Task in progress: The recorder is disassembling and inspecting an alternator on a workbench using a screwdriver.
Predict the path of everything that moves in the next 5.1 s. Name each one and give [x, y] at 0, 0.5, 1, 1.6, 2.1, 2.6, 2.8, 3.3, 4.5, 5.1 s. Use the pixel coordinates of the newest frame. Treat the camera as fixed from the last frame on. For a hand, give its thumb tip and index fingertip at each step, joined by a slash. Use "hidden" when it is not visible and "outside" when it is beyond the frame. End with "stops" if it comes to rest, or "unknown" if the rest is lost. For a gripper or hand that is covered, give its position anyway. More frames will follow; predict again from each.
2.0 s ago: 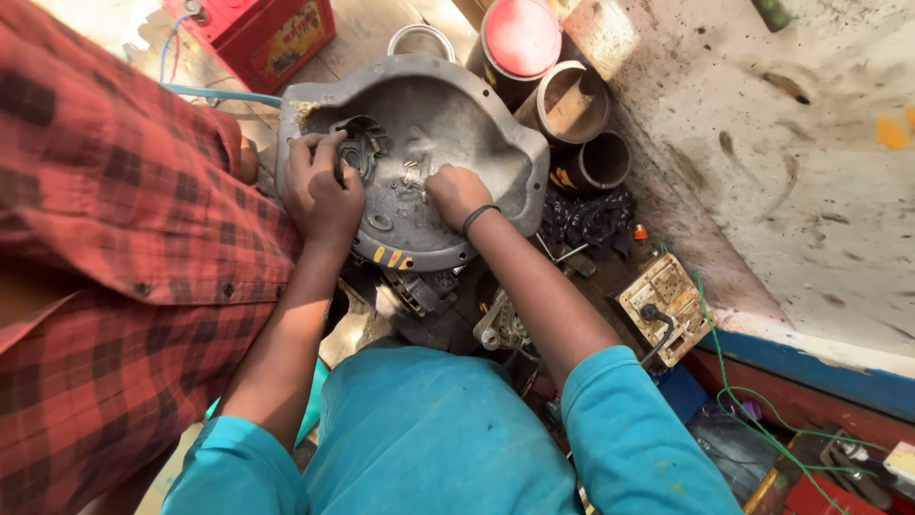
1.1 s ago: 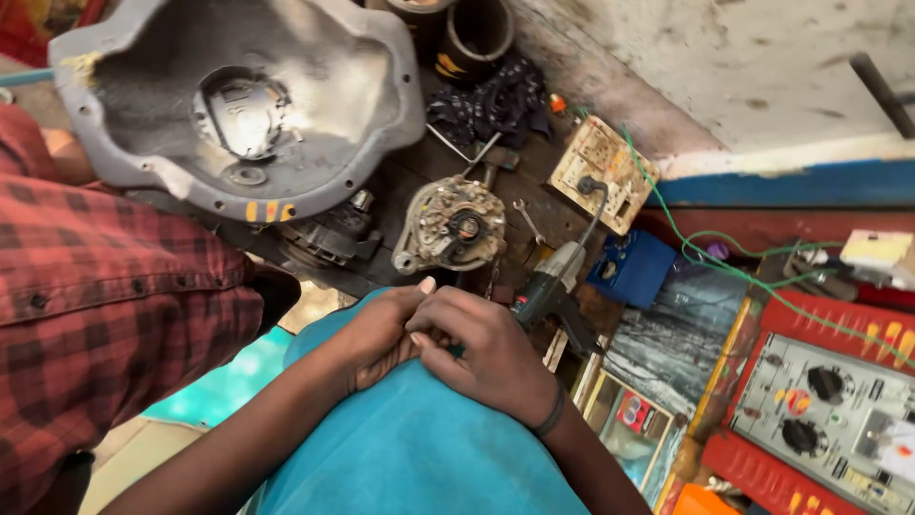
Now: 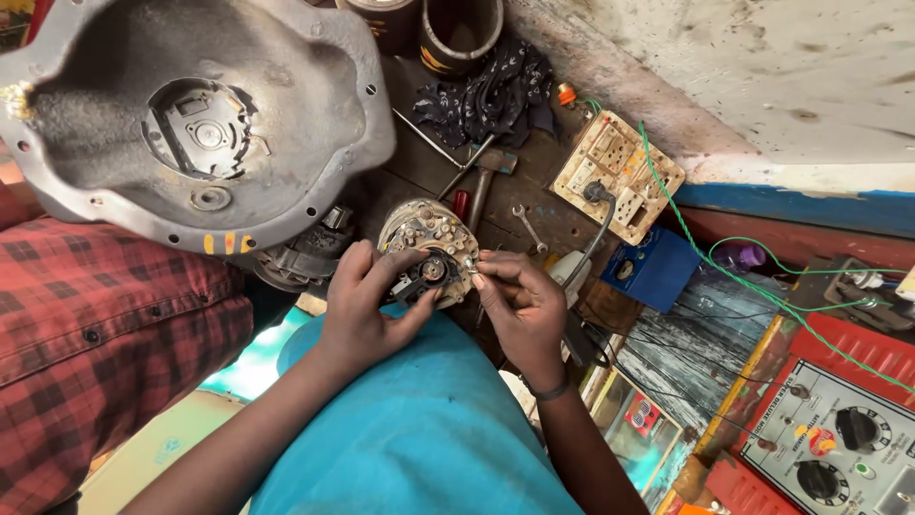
alternator with black brush holder: [429, 253] [430, 253] [437, 254] [441, 253] [441, 252] [440, 251] [437, 251] [437, 252] [428, 250] [441, 220]
small metal screw: [473, 266] [470, 266] [470, 276] [455, 279] [454, 278] [456, 274] [454, 275] [453, 270] hidden hidden
left hand: [431, 294]/[419, 252] [429, 295]/[415, 257] [428, 302]/[415, 264] [429, 308]/[417, 266] [429, 308]/[417, 268] [427, 310]/[418, 268] [426, 310]/[416, 270] [422, 310]/[412, 270] [395, 332]/[375, 297] [418, 296]/[401, 265]
right hand: [480, 277]/[480, 266] [478, 281]/[479, 270] [483, 285]/[485, 274] [462, 288]/[456, 272] [461, 284]/[458, 270] [459, 281]/[462, 272] [457, 281]/[462, 272] [457, 271]/[463, 271] [280, 378]/[266, 336] [224, 364]/[229, 332]

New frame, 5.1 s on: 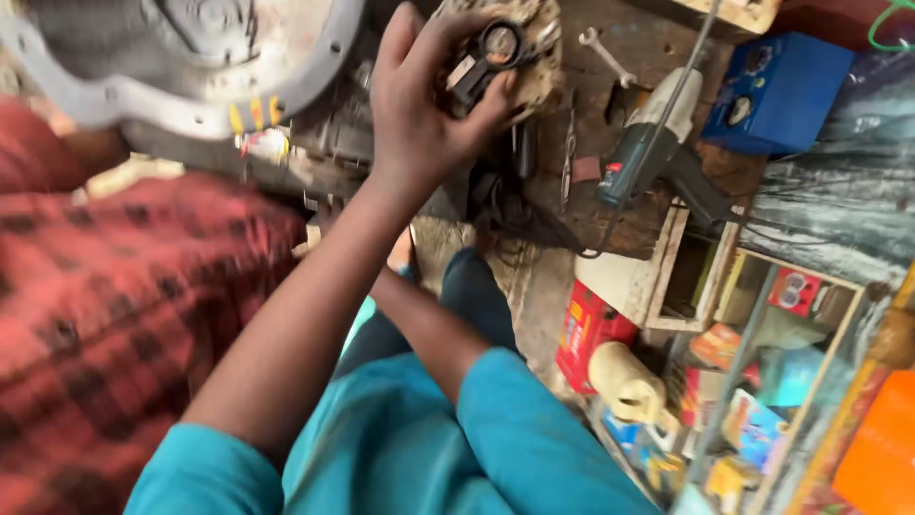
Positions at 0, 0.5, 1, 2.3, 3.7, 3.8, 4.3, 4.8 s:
steel screwdriver shaft: hidden hidden hidden [766, 27] [619, 5] [612, 9] hidden hidden
alternator with black brush holder: [500, 50] [508, 80] [508, 71] [524, 53] [514, 61] stops
workbench tool drawer: [322, 229] [301, 235] [301, 227] hidden hidden hidden hidden hidden
left hand: [496, 91]/[469, 42] [505, 101]/[489, 51] [506, 102]/[488, 46] [524, 92]/[501, 29] [517, 103]/[496, 39] stops
right hand: [312, 281]/[309, 251] [316, 315]/[315, 302] [507, 135]/[516, 144] outside outside outside outside [602, 12]/outside

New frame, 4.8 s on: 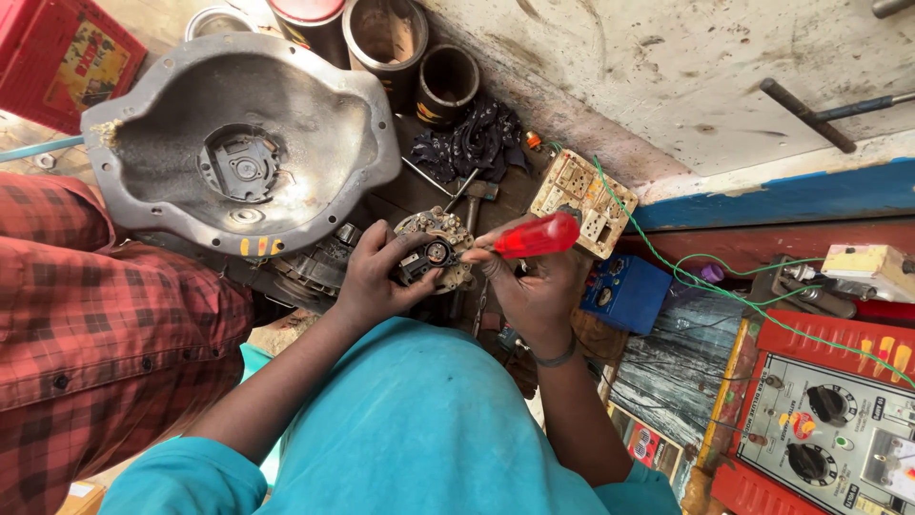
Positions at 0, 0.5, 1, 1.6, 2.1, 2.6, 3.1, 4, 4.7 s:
red-handled screwdriver: [529, 239] [544, 244] [552, 247] [547, 246] [546, 240] [525, 228] [515, 251] [545, 273] [528, 258]
right hand: [470, 249]/[486, 239] [475, 250]/[479, 235] [476, 252]/[476, 243] [477, 250]/[474, 238] [477, 248]/[469, 224] [483, 243]/[477, 235] [466, 255]/[463, 243] [480, 255]/[599, 229] [521, 281]/[515, 231]

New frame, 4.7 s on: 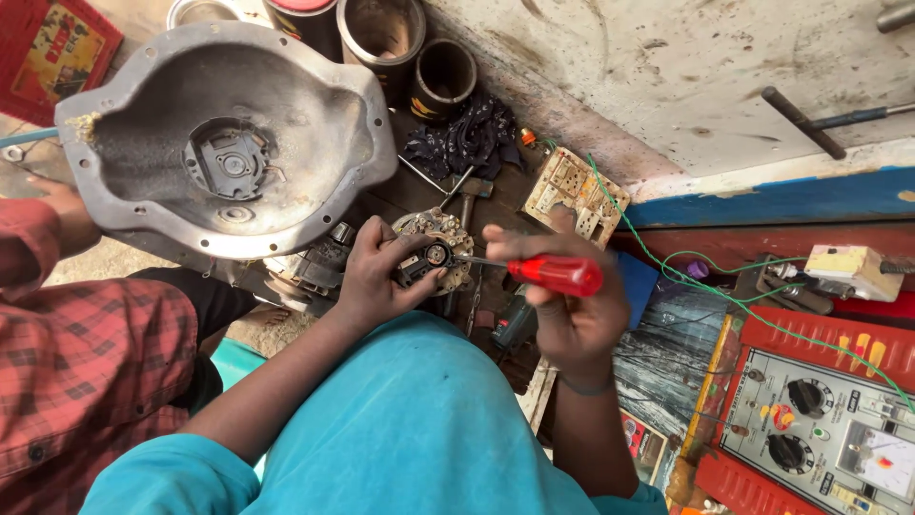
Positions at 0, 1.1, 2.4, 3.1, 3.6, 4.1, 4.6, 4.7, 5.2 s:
red-handled screwdriver: [543, 270] [543, 266] [551, 245] [616, 286] [628, 328] [696, 336] [903, 509] [671, 363] [541, 301]
steel screwdriver shaft: [482, 262] [489, 255] [491, 248] [515, 292] [517, 333] [596, 350] [443, 218] [418, 180] [405, 146]
alternator with black brush holder: [433, 252] [438, 246] [437, 244] [460, 243] stops
left hand: [436, 276]/[425, 239] [435, 272]/[426, 233] [435, 270]/[431, 230] [373, 257]/[384, 238] [429, 289]/[449, 299] [572, 376]/[529, 372] [445, 208]/[448, 232] [417, 166]/[436, 198] [425, 163]/[453, 199]
right hand: [538, 294]/[529, 242] [543, 281]/[581, 242] [530, 252]/[578, 218] [637, 284]/[751, 263] [679, 331]/[724, 297] [776, 337]/[805, 294] [671, 330]/[696, 319] [643, 340]/[666, 333] [557, 316]/[566, 300]

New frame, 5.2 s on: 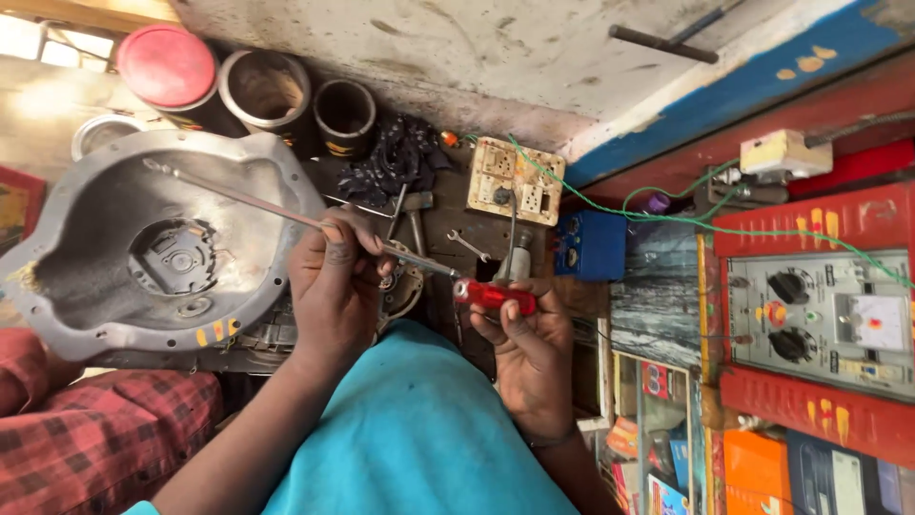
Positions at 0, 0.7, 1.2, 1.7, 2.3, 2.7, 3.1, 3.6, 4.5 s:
red-handled screwdriver: [493, 298] [473, 296] [455, 311] [605, 285] [613, 308] [620, 326] [616, 325] [613, 328] [552, 273]
steel screwdriver shaft: [303, 220] [294, 233] [344, 252] [494, 272] [506, 300] [498, 306] [495, 306] [491, 306] [439, 282]
small metal screw: hidden hidden hidden hidden [405, 294] [389, 291] [388, 290] [386, 287] [356, 291]
left hand: [325, 228]/[366, 246] [324, 236]/[363, 264] [354, 246]/[395, 271] [369, 265]/[416, 246] [368, 267]/[391, 244] [376, 270]/[401, 244] [374, 268]/[400, 251] [365, 269]/[390, 275] [344, 293]/[352, 280]
right hand: [511, 306]/[516, 288] [487, 309]/[503, 291] [467, 334]/[495, 317] [607, 289]/[581, 272] [571, 305]/[593, 289] [558, 310]/[589, 300] [552, 310]/[584, 295] [543, 310]/[578, 300] [484, 273]/[514, 260]

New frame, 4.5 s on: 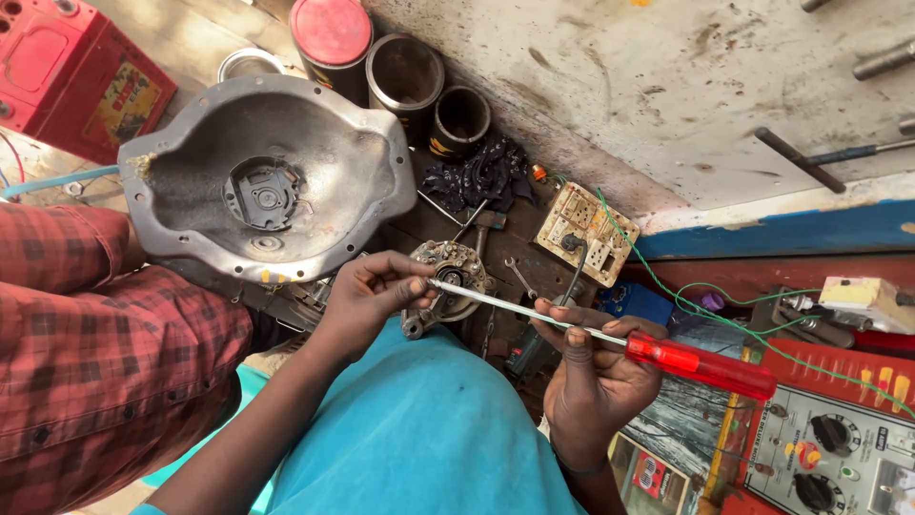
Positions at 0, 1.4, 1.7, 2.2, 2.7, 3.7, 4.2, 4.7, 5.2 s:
red-handled screwdriver: [646, 351] [506, 276] [506, 274] [486, 271] [561, 302] [620, 348] [607, 375] [509, 320] [534, 294]
steel screwdriver shaft: [526, 312] hidden hidden hidden [465, 277] [537, 332] [524, 365] hidden hidden
alternator with black brush holder: [448, 280] [441, 233] [443, 238] [452, 246] [456, 264] [458, 288] [467, 292] [448, 302] [446, 295]
left hand: [417, 280]/[427, 270] [418, 293]/[423, 275] [420, 294]/[425, 279] [426, 304]/[422, 275] [421, 296]/[416, 273] [422, 306]/[419, 296] [418, 295]/[413, 280] [430, 251]/[430, 246] [404, 282]/[400, 276]
right hand: [575, 321]/[611, 322] [463, 269]/[460, 249] [466, 270]/[464, 252] [460, 278]/[464, 250] [504, 294]/[518, 278] [563, 336]/[580, 327] [554, 366]/[567, 349] [450, 354]/[490, 330] [499, 304]/[514, 315]

